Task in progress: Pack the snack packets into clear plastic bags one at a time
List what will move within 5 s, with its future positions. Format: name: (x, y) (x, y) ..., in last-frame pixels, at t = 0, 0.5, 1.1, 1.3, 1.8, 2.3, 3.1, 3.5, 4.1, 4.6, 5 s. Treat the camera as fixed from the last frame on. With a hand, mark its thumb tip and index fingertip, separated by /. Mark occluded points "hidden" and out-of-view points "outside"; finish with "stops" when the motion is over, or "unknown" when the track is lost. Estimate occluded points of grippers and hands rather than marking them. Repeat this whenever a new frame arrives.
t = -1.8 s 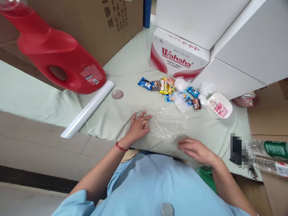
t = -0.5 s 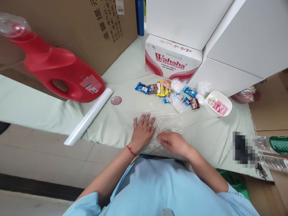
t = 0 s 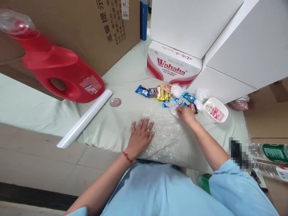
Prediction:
clear plastic wrap sheet: (162, 138) (163, 137) (162, 137) (162, 137) (162, 137) (161, 139) (156, 138) (161, 137) stops
pink snack packet: (167, 88) (167, 88) (167, 88) (165, 87) (166, 114) (158, 132) (167, 134) (180, 129) (158, 133) (158, 134) (161, 137)
clear plastic wrap sheet: (176, 109) (176, 94) (186, 93) (187, 94) (190, 96) stops
left hand: (153, 133)/(154, 123) (152, 133)/(154, 123) (152, 133)/(154, 124) (152, 133)/(154, 124) (152, 133)/(154, 124) (151, 133)/(153, 123) (144, 133)/(147, 124) (147, 135)/(147, 124) (146, 135)/(147, 123) (144, 132)/(146, 122) (144, 132)/(146, 122)
right hand: (178, 111)/(176, 109) (179, 97)/(179, 89) (190, 91)/(183, 84) (170, 92)/(166, 88) (173, 113)/(175, 113) (163, 139)/(160, 129) (173, 138)/(167, 131) (184, 134)/(180, 128) (164, 140)/(158, 135) (166, 140)/(159, 136) (167, 141)/(159, 139)

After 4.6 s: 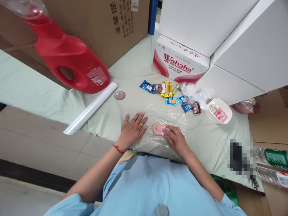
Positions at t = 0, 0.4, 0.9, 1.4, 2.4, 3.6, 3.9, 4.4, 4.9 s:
clear plastic wrap sheet: (162, 132) (161, 131) (161, 133) (163, 126) (165, 123) (165, 133) (171, 133) (168, 133) (158, 129)
left hand: (146, 127)/(149, 117) (146, 126)/(149, 117) (130, 137)/(144, 130) (139, 126)/(139, 129) (156, 134)/(160, 130) (150, 132)/(146, 129) (164, 137)/(165, 134) (162, 140)/(168, 134) (154, 147)/(159, 140)
right hand: (167, 136)/(161, 131) (167, 137)/(160, 135) (175, 160)/(171, 151) (181, 139)/(179, 140) (182, 122)/(179, 122) (161, 145)/(156, 135) (162, 145)/(158, 139) (179, 135)/(178, 134) (154, 130)/(155, 129)

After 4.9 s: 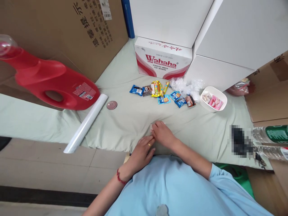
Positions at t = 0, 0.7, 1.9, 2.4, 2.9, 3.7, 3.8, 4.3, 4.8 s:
clear plastic wrap sheet: (155, 130) (161, 133) hidden (211, 97) stops
pink snack packet: (155, 130) (161, 133) hidden (211, 97) stops
clear plastic wrap sheet: (186, 89) (186, 89) (186, 89) (186, 89) (186, 89) (186, 91) (188, 93) (178, 125) (155, 131)
yellow snack bar packet: (166, 88) (166, 88) (166, 88) (166, 88) (167, 90) (172, 93) stops
left hand: (153, 148)/(158, 141) (155, 133)/(156, 128) (141, 141)/(145, 137) (141, 142)/(145, 138) (142, 143)/(146, 138) (141, 142)/(145, 138) (139, 141)/(143, 138) (153, 123)/(154, 120) (145, 132)/(143, 131)
right hand: (151, 131)/(152, 130) (166, 130)/(162, 128) unknown

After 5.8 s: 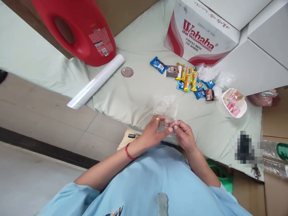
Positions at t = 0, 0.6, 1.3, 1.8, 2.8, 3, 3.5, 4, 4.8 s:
clear plastic wrap sheet: (165, 109) (166, 111) (165, 110) (163, 114) (168, 115) (169, 115) (169, 113) (167, 115) (167, 118)
brown and white snack packet: (171, 71) (171, 71) (171, 71) (171, 71) (171, 71) (171, 71) (171, 71) (171, 71) (173, 106)
left hand: (172, 128)/(166, 120) (143, 113)/(140, 112) (148, 125)/(153, 127) (151, 129)/(154, 128) (156, 125)/(154, 106) (155, 121)/(154, 106) (151, 104)/(153, 99) (157, 110)/(155, 96) (157, 109)/(155, 96)
right hand: (174, 126)/(171, 127) (194, 121)/(191, 122) (189, 122)/(187, 122) (187, 121)/(184, 121) (187, 118)/(186, 110) (197, 115)/(195, 111) (144, 136)/(138, 126) (168, 108)/(163, 108) (174, 98)/(171, 101)

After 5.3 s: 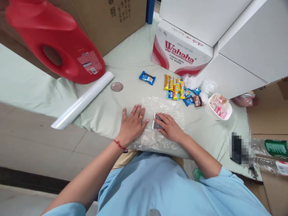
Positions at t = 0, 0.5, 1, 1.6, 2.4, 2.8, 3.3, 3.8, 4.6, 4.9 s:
large blue snack packet: (147, 78) (147, 78) (147, 78) (146, 78) (179, 112) (181, 113) (162, 121) (160, 122) stops
left hand: (148, 120)/(146, 108) (148, 120)/(146, 108) (148, 120)/(146, 108) (148, 120)/(146, 108) (147, 120)/(145, 109) (147, 120)/(146, 108) (146, 119)/(146, 107) (147, 119)/(146, 108) (137, 125)/(143, 114) (138, 124)/(141, 114)
right hand: (158, 129)/(152, 120) (158, 130)/(153, 119) (158, 133)/(154, 121) (148, 86)/(149, 75) (184, 115)/(182, 111) (181, 117)/(181, 109) (164, 126)/(162, 117) (160, 128)/(157, 118) stops

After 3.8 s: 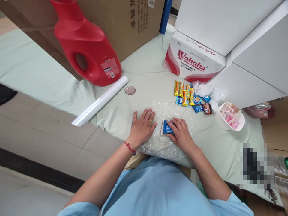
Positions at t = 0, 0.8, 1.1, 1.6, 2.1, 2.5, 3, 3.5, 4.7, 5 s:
clear plastic wrap sheet: (166, 132) (164, 132) (164, 131) (165, 132) (168, 130) (170, 129) (170, 126) (173, 123) (168, 121) (168, 120)
brown and white snack packet: (162, 128) (162, 128) (162, 128) (162, 128) (162, 128) (162, 128) (162, 128) (162, 128) (171, 129) (169, 128)
left hand: (156, 123)/(156, 112) (147, 128)/(153, 118) (147, 127)/(151, 118) (142, 128)/(149, 118) (137, 149)/(149, 143) (144, 134)/(146, 135) (147, 130)/(148, 132) (147, 127)/(148, 126) (149, 118)/(145, 125) (146, 116)/(144, 117)
right hand: (168, 133)/(166, 123) (168, 135)/(166, 123) (167, 133)/(166, 123) (167, 136)/(167, 123) (183, 162)/(181, 152) (191, 145)/(188, 146) (178, 154)/(175, 152) (189, 122)/(185, 126) (180, 124)/(181, 127) (185, 124)/(184, 120)

